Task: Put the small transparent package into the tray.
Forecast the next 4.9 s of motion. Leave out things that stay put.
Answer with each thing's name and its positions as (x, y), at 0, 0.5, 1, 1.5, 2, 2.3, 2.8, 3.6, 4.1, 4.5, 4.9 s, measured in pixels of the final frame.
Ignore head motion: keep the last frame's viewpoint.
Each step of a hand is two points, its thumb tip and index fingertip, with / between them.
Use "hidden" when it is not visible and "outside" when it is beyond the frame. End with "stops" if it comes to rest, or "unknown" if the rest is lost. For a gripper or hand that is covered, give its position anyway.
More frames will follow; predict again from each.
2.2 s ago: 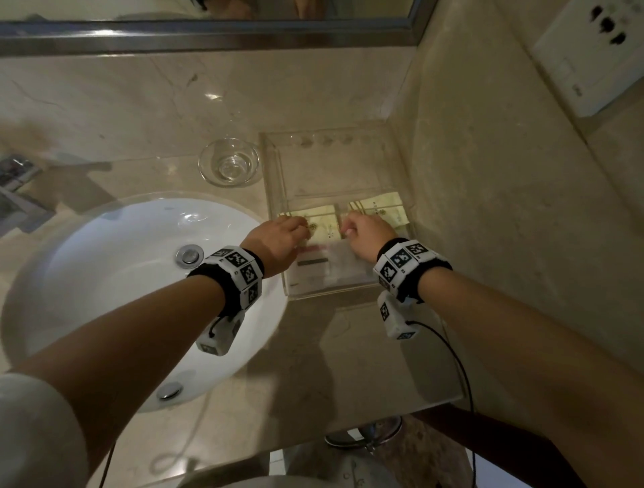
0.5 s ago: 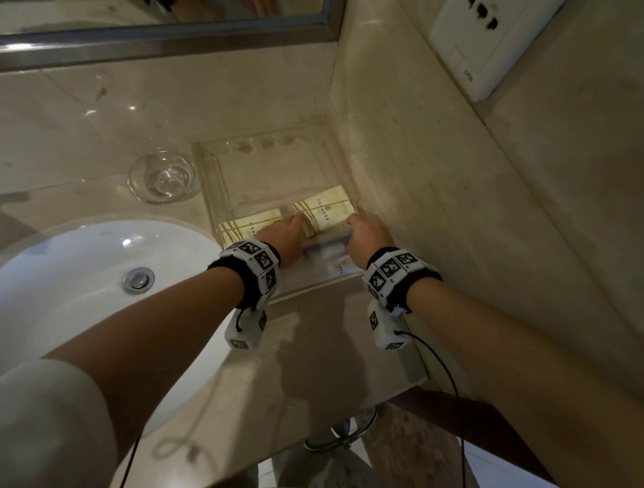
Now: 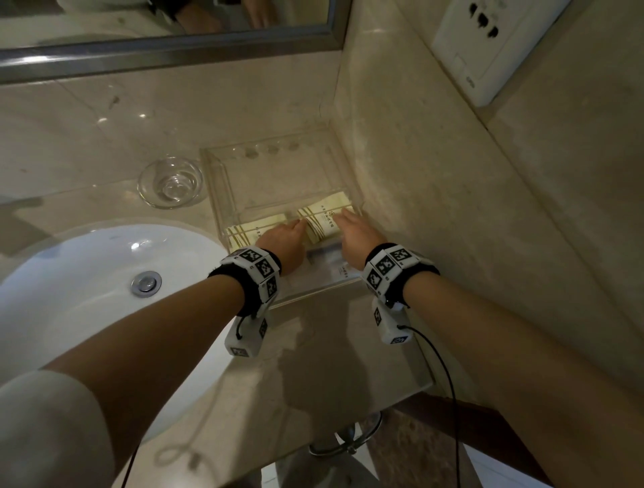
small transparent package: (317, 267) (317, 267) (317, 267) (317, 267) (317, 267) (317, 267) (317, 267) (296, 273) (292, 272) (294, 273) (303, 271)
left hand: (297, 240)/(304, 214) (301, 238)/(306, 213) (292, 241)/(294, 222) (257, 252)/(264, 236) (257, 253)/(266, 232) (255, 244)/(265, 232) (256, 243)/(264, 233) (284, 272)/(285, 252) (275, 264)/(284, 245) (291, 260)/(298, 243) (317, 252)/(306, 240)
right hand: (350, 240)/(334, 212) (352, 243)/(333, 223) (338, 233)/(321, 222) (295, 240)/(285, 238) (298, 237)/(287, 237) (300, 238)/(285, 229) (299, 242)/(285, 230) (316, 262)/(321, 256) (320, 247)/(318, 238) (340, 235)/(331, 224) (345, 240)/(340, 219)

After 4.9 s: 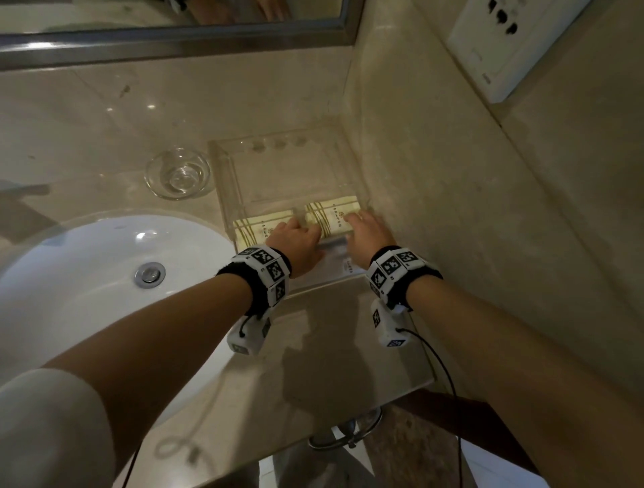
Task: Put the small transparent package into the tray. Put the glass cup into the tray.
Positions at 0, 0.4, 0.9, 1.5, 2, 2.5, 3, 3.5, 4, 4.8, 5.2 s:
pale yellow striped packet: (334, 215) (336, 215) (318, 154) stops
clear acrylic tray: (309, 246) (309, 246) (306, 246) (304, 235) (299, 211) (293, 190) (289, 180) stops
left hand: (323, 247)/(313, 235) (325, 245)/(318, 233) (309, 295)/(301, 228) (285, 292)/(281, 230) (277, 264)/(277, 216) (267, 228)/(274, 201) (259, 214)/(270, 194) (254, 212)/(235, 195) (44, 265)/(36, 269) outside outside
right hand: (351, 236)/(346, 214) (346, 236)/(343, 216) (327, 305)/(309, 230) (327, 275)/(309, 214) (319, 249)/(308, 192) (320, 213)/(300, 189) (310, 208)/(303, 211) (283, 217)/(297, 185) (179, 192)/(194, 184) (96, 204)/(112, 195) (108, 208)/(118, 198)

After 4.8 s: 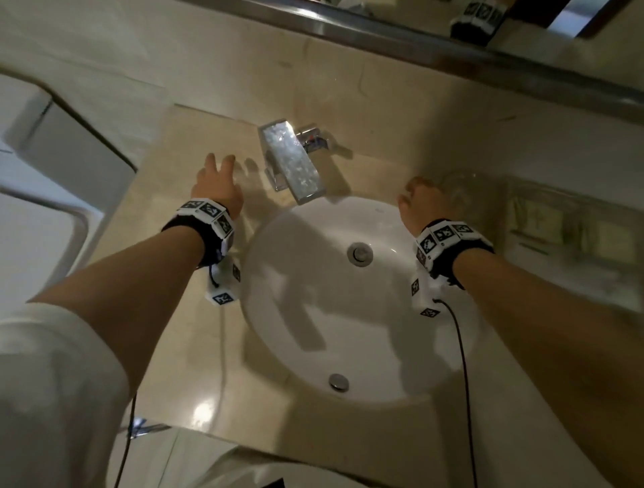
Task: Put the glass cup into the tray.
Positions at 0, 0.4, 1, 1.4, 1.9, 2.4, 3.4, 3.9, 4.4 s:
shallow clear glass cup: (467, 196) (467, 196) (467, 196) (467, 196) (467, 196) (464, 195) (599, 237) (612, 245) (605, 234)
small white wrapped soap: hidden hidden (343, 219) (483, 203) (472, 199) (462, 195) (594, 235) (606, 244) (598, 232)
left hand: (233, 186)/(230, 160) (223, 194)/(217, 175) (343, 227)/(339, 214) (479, 210)/(478, 192) (478, 201)/(478, 189) (442, 195)/(429, 185) (577, 234)/(573, 221) (584, 246)/(575, 224) (561, 230)/(552, 205)
right hand: (402, 195)/(409, 190) (406, 202)/(408, 194) (445, 213)/(447, 205) (531, 243)/(531, 237) (566, 260)/(560, 253) (551, 250)/(548, 246) (637, 269)/(626, 255) (640, 293)/(640, 261) (637, 284)/outside

